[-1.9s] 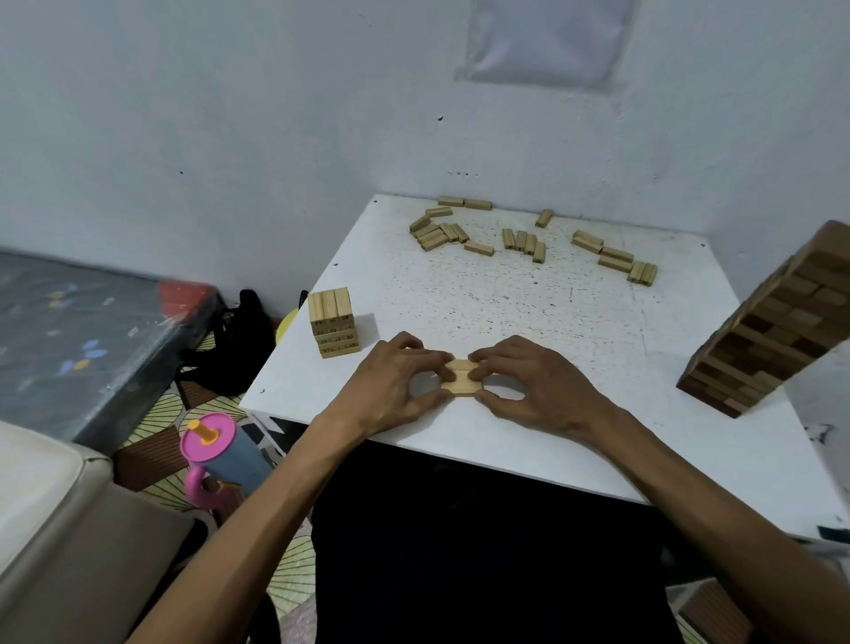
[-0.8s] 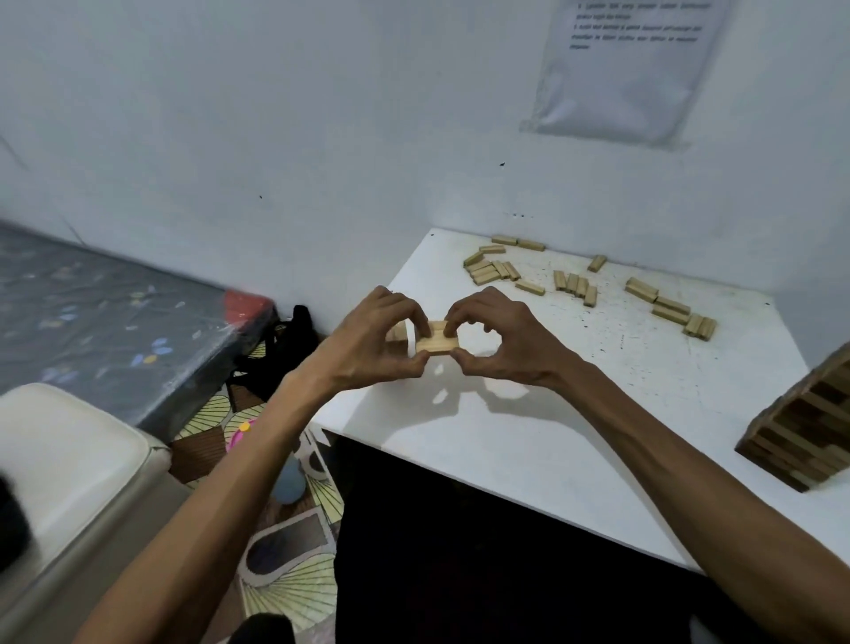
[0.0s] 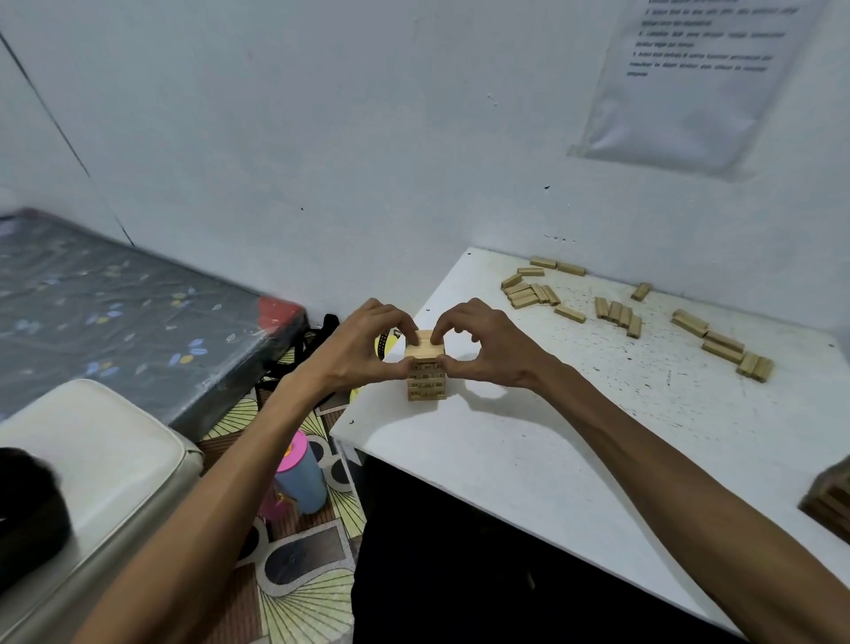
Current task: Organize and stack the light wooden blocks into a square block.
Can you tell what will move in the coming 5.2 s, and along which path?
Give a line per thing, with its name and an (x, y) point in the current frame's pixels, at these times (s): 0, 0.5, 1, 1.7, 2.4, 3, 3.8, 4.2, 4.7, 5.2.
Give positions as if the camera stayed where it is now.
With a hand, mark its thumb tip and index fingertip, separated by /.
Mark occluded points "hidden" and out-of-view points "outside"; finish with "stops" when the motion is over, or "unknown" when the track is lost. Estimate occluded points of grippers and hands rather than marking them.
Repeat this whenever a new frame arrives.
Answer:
light wooden block: (570, 313) (570, 313) (570, 313) (570, 313) (570, 313) (570, 313) (584, 316) (581, 316) (576, 349) (550, 423)
pair of light wooden blocks: (631, 321) (631, 321) (631, 321) (631, 321) (631, 321) (631, 321) (631, 313) (626, 313) (613, 357) (581, 432)
left hand: (413, 362)/(415, 343) (412, 362)/(414, 343) (414, 364)/(414, 346) (411, 338)/(413, 316) (520, 331)/(522, 308) (587, 321)/(572, 303) (590, 320)/(584, 312) (586, 322)/(582, 315) (579, 355)/(578, 344) (550, 438)/(552, 422)
right hand: (442, 361)/(438, 340) (442, 361)/(438, 341) (443, 365)/(439, 343) (451, 341)/(451, 316) (554, 348)/(552, 320) (638, 354)/(636, 326) (623, 325)/(635, 310) (620, 326)/(627, 315) (606, 370)/(616, 353) (578, 453)/(586, 423)

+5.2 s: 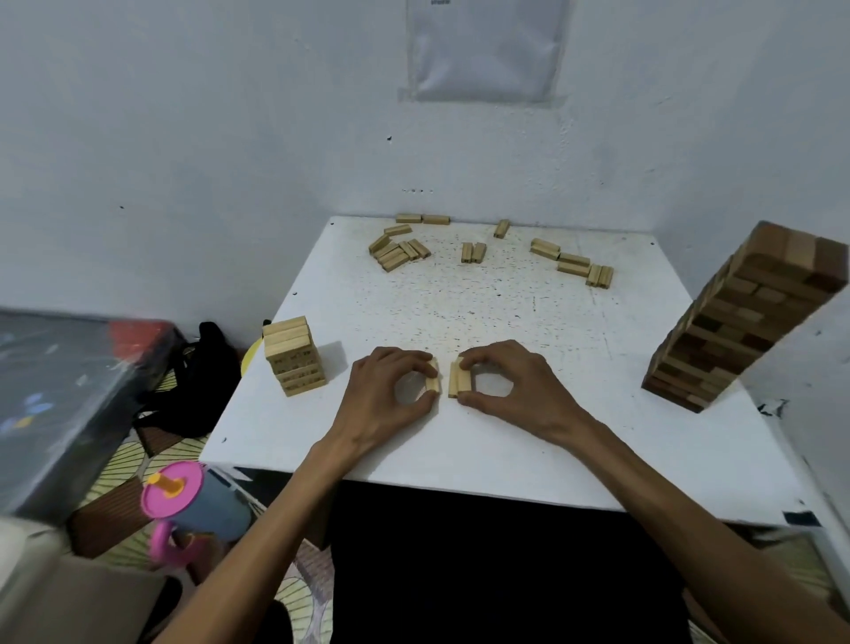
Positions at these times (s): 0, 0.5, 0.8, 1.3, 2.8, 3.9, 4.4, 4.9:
light wooden block: (433, 377) (441, 381) (444, 380) (441, 380) (266, 333) stops
pair of light wooden blocks: (460, 378) (462, 381) (462, 379) (460, 380) (286, 326) stops
left hand: (434, 393)/(435, 376) (440, 401)/(440, 375) (450, 398)/(446, 371) (453, 399)/(448, 374) (276, 347)/(272, 318) (278, 350)/(270, 311) (273, 344)/(269, 310) (279, 297)/(283, 281)
right hand: (462, 399)/(465, 368) (466, 406)/(471, 378) (465, 400)/(468, 378) (462, 397)/(460, 375) (292, 343)/(281, 312) (298, 344)/(281, 312) (296, 342)/(282, 309) (321, 304)/(315, 290)

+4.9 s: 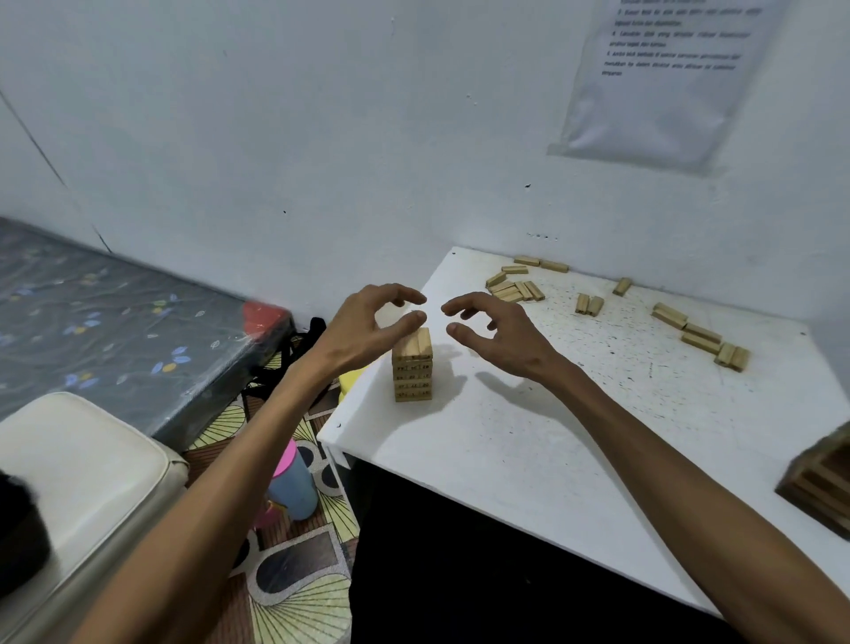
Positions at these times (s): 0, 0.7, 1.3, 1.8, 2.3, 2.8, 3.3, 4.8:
pair of light wooden blocks: (588, 304) (588, 304) (588, 304) (602, 304) (599, 338) (566, 417) (556, 416) (571, 411)
light wooden block: (700, 343) (700, 343) (689, 340) (681, 338) (663, 364) (614, 443) (600, 437) (572, 425)
left hand: (422, 312)/(424, 300) (553, 332)/(551, 315) (609, 325)/(601, 306) (605, 309)/(599, 304) (602, 343)/(601, 344) (558, 425)/(568, 423) (551, 424)/(552, 404) (560, 428)/(567, 396)
right hand: (451, 326)/(447, 312) (593, 337)/(592, 315) (682, 359)/(688, 343) (694, 351)/(689, 334) (657, 365)/(663, 343) (612, 452)/(609, 413) (607, 449)/(599, 435) (577, 435)/(576, 403)

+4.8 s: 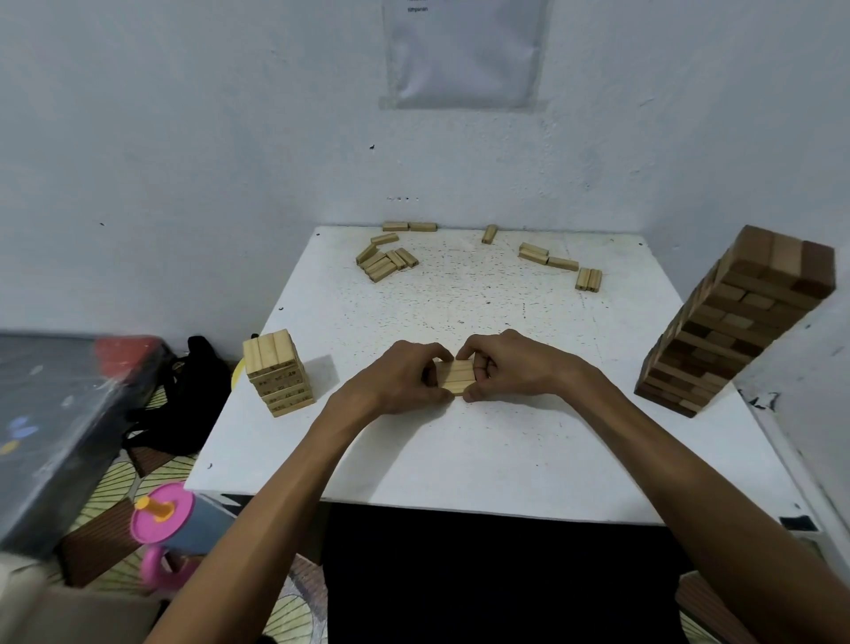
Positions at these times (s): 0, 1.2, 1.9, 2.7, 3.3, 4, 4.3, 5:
pair of light wooden blocks: (456, 372) (458, 371) (351, 322) (255, 338) (262, 341) stops
light wooden block: (458, 386) (458, 383) (353, 337) (259, 351) (265, 353) stops
left hand: (448, 392)/(450, 358) (450, 400)/(446, 372) (341, 355)/(336, 329) (242, 370)/(238, 344) (249, 370)/(246, 346) (248, 372)/(250, 344) (252, 378)/(238, 319) (253, 375)/(237, 317)
right hand: (464, 394)/(459, 363) (471, 395)/(465, 369) (372, 346)/(364, 317) (279, 358)/(264, 333) (287, 358)/(272, 335) (285, 360)/(272, 332) (288, 363)/(270, 314) (293, 362)/(274, 310)

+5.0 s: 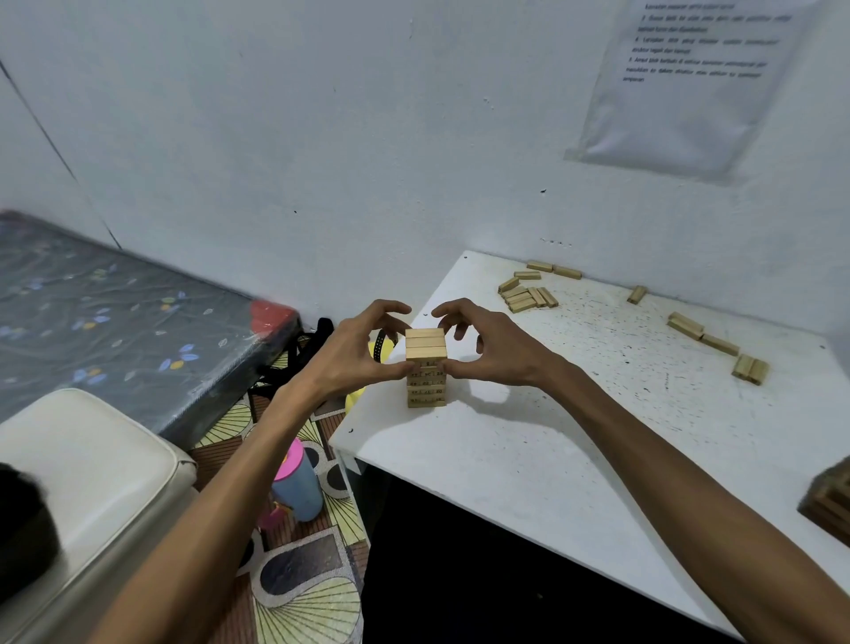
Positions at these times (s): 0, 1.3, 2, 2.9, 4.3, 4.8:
light wooden block: (720, 344) (720, 344) (720, 344) (719, 343) (557, 424) (549, 431)
pair of light wooden blocks: (750, 369) (750, 369) hidden (746, 360) (569, 441) (574, 438)
left hand: (416, 365)/(410, 313) (541, 328)/(539, 304) (679, 358)/(687, 339) (713, 338)/(712, 342) (538, 430)/(547, 424) (547, 450)/(553, 401)
right hand: (443, 364)/(438, 315) (563, 344)/(559, 313) (713, 381)/(731, 365) (740, 377)/(753, 378) (587, 457)/(572, 438) (571, 464)/(577, 418)

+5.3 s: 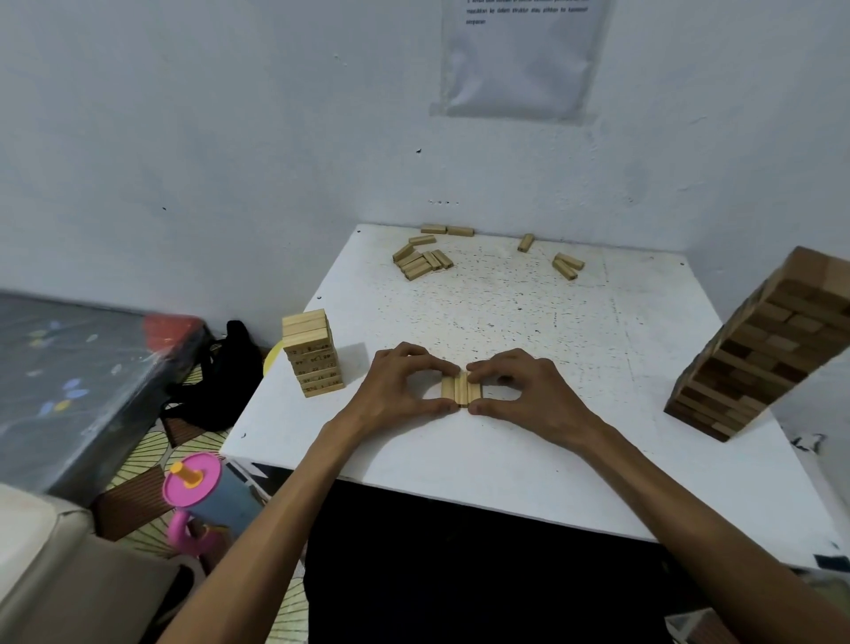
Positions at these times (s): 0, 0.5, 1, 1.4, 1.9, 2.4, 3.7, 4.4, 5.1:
light wooden block: (449, 388) (447, 388) (423, 339) (358, 313) (279, 316) (283, 323) stops
pair of light wooden blocks: (469, 388) (468, 388) (446, 338) (380, 311) (300, 312) (305, 318) stops
left hand: (454, 403)/(457, 370) (458, 405)/(458, 386) (432, 356)/(433, 333) (370, 328)/(369, 307) (290, 333)/(279, 286) (295, 340)/(280, 294) (285, 320)/(275, 290) (282, 342)/(272, 303) (287, 340)/(275, 303)
right hand: (473, 410)/(470, 378) (469, 405)/(466, 381) (448, 356)/(444, 328) (387, 327)/(386, 299) (309, 330)/(299, 296) (313, 336)/(300, 300) (311, 328)/(304, 293) (319, 342)/(313, 293) (319, 338)/(315, 295)

